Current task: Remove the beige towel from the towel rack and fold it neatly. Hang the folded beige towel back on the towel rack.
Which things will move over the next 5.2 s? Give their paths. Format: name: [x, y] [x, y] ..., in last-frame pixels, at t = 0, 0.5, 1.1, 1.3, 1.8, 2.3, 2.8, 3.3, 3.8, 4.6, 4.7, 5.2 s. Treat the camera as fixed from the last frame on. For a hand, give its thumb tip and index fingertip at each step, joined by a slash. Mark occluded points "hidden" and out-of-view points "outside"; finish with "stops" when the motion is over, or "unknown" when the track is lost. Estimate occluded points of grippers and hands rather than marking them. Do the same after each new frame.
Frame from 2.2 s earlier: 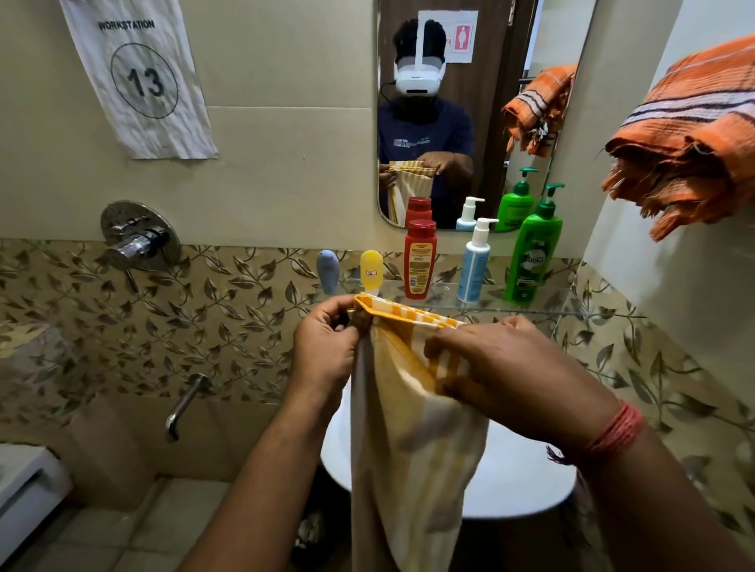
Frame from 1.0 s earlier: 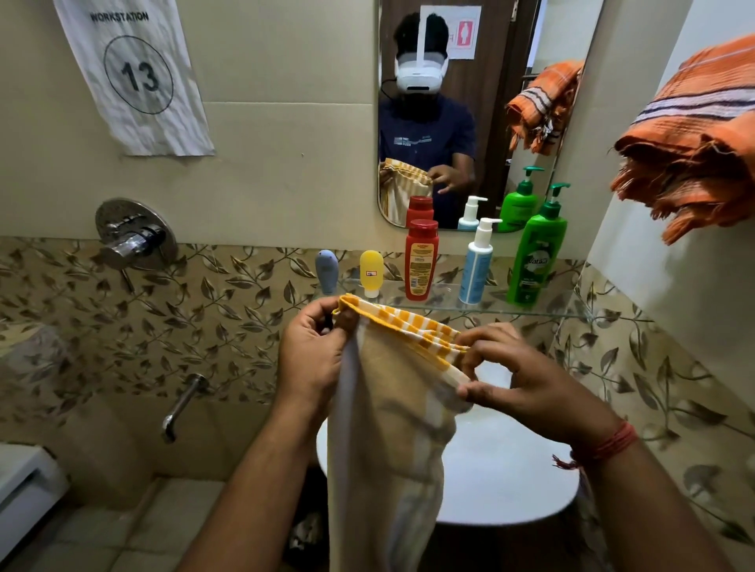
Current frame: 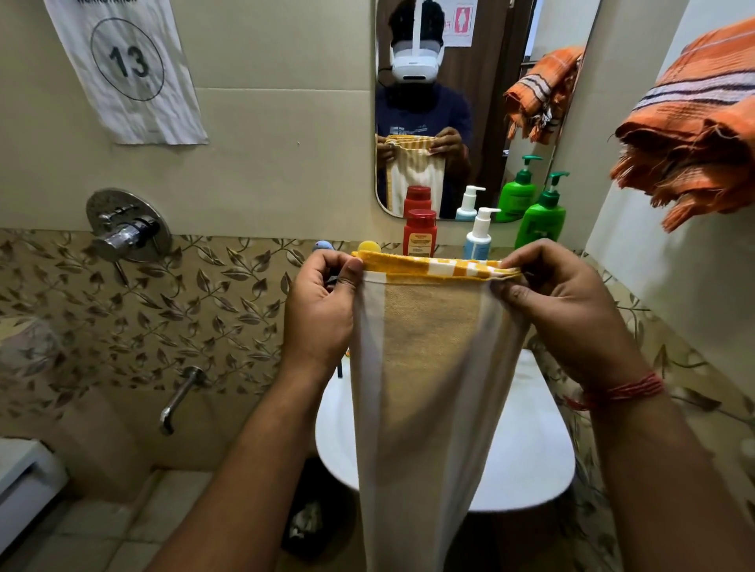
beige striped towel: [427, 395] [419, 375] [429, 402] [415, 410] [437, 411] [444, 427] [444, 390] [501, 378] [672, 339] outside outside outside
left hand: [356, 256]/[359, 261] [341, 207]/[362, 214] [396, 302]/[394, 274] [388, 322]/[403, 311] [416, 340]/[376, 279] [398, 312]/[360, 258] [393, 306]/[398, 262] [453, 255]/[443, 246] [661, 161]/[639, 147] outside outside outside
right hand: [495, 283]/[496, 271] [441, 343]/[443, 310] [469, 400]/[451, 357] [463, 342]/[457, 314] [496, 328]/[491, 316] [488, 331]/[513, 277] [511, 326]/[507, 295] [561, 283]/[586, 286] outside outside outside outside

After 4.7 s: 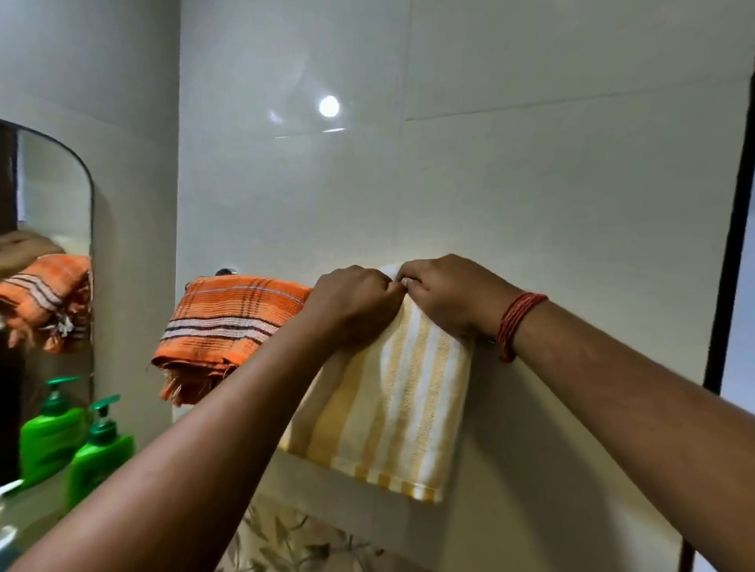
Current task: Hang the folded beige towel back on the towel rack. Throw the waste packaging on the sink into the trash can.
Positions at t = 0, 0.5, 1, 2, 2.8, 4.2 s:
beige striped towel: [389, 399] [375, 397] [384, 387] [405, 373] hidden hidden
left hand: [395, 278]/[383, 307] [375, 279]/[378, 289] [370, 262]/[366, 292] [257, 457]/[234, 401] outside unknown
right hand: [406, 277]/[396, 286] [344, 298]/[368, 266] [402, 337]/[420, 318] [287, 475]/[268, 416] outside outside

